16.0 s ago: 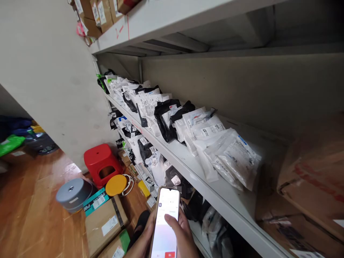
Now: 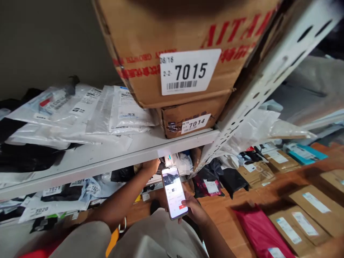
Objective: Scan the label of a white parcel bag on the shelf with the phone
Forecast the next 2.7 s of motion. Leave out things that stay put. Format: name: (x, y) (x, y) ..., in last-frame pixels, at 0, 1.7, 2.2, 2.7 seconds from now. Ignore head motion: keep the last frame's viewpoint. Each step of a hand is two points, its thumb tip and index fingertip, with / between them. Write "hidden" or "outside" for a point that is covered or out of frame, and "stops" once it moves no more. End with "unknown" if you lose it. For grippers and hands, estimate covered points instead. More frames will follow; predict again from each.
smartphone: (174, 192) (181, 173) (183, 174) (184, 174)
left hand: (159, 160)/(157, 155) (152, 162)/(146, 162) stops
right hand: (181, 202)/(173, 179) (186, 168)/(176, 165) (189, 170)/(177, 163) (200, 183)/(181, 164)

